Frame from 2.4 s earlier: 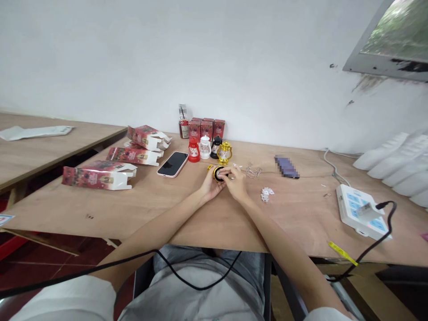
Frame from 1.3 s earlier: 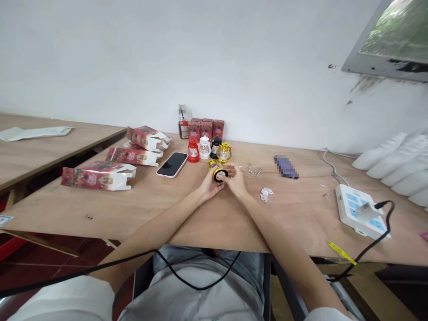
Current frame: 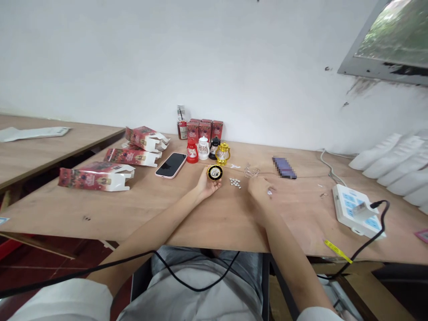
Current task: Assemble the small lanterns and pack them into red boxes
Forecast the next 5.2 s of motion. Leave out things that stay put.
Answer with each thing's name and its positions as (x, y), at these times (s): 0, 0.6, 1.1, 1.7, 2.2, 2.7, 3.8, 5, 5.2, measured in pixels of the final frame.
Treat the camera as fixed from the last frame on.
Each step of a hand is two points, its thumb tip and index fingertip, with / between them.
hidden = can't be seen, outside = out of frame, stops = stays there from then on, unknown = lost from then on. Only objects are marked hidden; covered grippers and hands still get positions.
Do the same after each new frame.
white round battery cover: hidden hidden (227, 174) (219, 175) (219, 175) (219, 175) (217, 174) (217, 176) (217, 172)

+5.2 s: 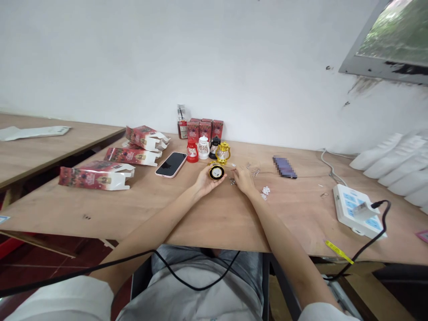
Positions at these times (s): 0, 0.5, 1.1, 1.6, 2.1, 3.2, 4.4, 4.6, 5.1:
small gold lantern: (217, 170) (215, 169) (216, 170) (217, 169) (217, 168) (207, 168) (211, 167) stops
white round battery cover: (217, 172) (215, 170) (217, 172) (219, 172) (219, 172) (208, 171) (212, 174) stops
left hand: (213, 166)/(218, 166) (210, 164)/(218, 165) (212, 165)/(220, 167) (215, 165)/(220, 166) (216, 167)/(219, 166) (203, 161)/(213, 164) (209, 161)/(216, 168) stops
right hand: (234, 171)/(230, 171) (223, 173)/(220, 167) (220, 174)/(222, 170) (222, 174)/(225, 172) (223, 174)/(226, 172) (211, 181)/(205, 179) (213, 179)/(209, 181) stops

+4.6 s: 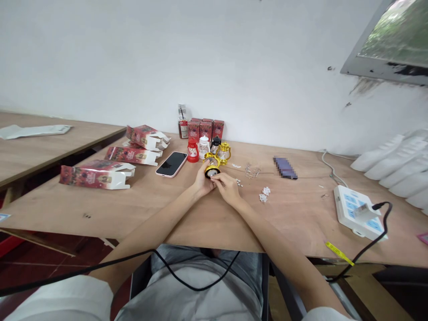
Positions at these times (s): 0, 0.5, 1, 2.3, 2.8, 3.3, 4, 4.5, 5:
small gold lantern: (211, 166) (212, 165) (212, 166) (212, 166) (213, 165) (213, 165) (219, 163) (218, 162) (221, 166)
right hand: (214, 179)/(210, 180) (214, 178)/(211, 180) (214, 176)/(218, 168) (216, 176)/(219, 172) (217, 175)/(221, 173) (215, 177)/(219, 172) (252, 177)/(249, 167) (255, 169)/(253, 165) (265, 160)/(263, 158)

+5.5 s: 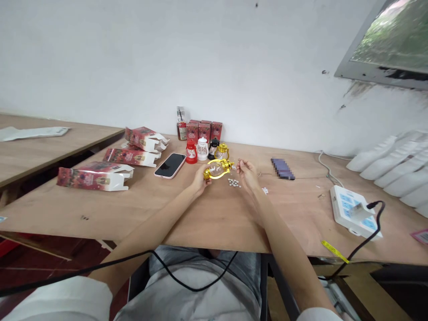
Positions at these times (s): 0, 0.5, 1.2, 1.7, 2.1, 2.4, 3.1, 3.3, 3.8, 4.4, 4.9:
small gold lantern: (217, 169) (219, 169) (219, 170) (223, 172) (222, 173) (221, 172) (221, 173) (221, 173) (222, 172) (225, 174) (218, 172)
left hand: (211, 164)/(210, 168) (213, 165)/(211, 168) (213, 165)/(213, 168) (219, 170)/(213, 170) (218, 170)/(211, 171) (218, 169)/(212, 170) (215, 168)/(210, 169) (216, 170)/(210, 169) (219, 169)/(211, 169) (226, 186)/(221, 174) (220, 180)/(214, 173)
right hand: (238, 159)/(239, 161) (240, 159)/(240, 162) (238, 160)/(239, 163) (235, 167)/(235, 166) (239, 170)/(236, 167) (240, 169)/(235, 165) (239, 170)/(232, 167) (238, 172)/(231, 168) (242, 164)/(239, 166) (246, 164)/(243, 165) (223, 175)/(220, 175)

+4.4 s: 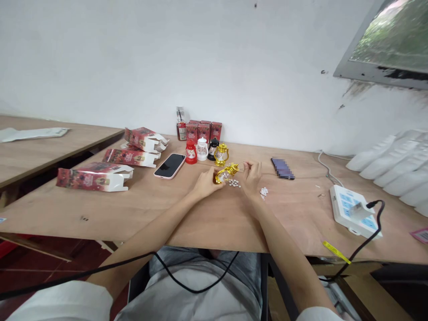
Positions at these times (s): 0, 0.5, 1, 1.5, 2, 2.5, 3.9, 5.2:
red cardboard box: (93, 177) (93, 177) (93, 177) (93, 177) (99, 176) (183, 163) (189, 172) (183, 177)
left hand: (226, 186)/(221, 174) (221, 180)/(215, 173) (218, 182)/(212, 175) (167, 180)/(169, 168) (112, 178)/(116, 165) (189, 175)/(194, 160) (195, 187)/(200, 182) (199, 185)/(200, 172)
right hand: (246, 164)/(243, 165) (223, 175)/(220, 175) (219, 178)/(218, 180) (217, 179)/(215, 179) (211, 185)/(207, 182) (206, 186)/(203, 171) (211, 182)/(210, 168) (208, 182)/(207, 174)

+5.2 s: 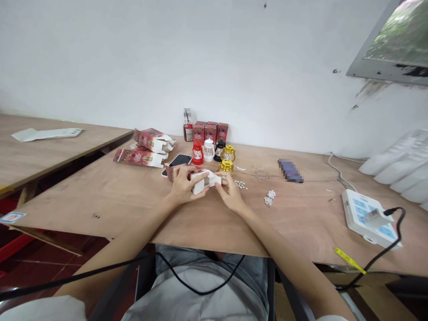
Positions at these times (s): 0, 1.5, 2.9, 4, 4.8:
red cardboard box: (192, 178) (192, 181) (192, 181) (196, 168) (205, 174)
left hand: (206, 186)/(207, 173) (207, 194)/(208, 184) (208, 195)/(210, 185) (203, 177)/(187, 160) (203, 185)/(198, 157)
right hand: (215, 183)/(214, 176) (211, 189)/(216, 185) (207, 191)/(213, 186) (211, 191)/(202, 192) (221, 177)/(230, 164)

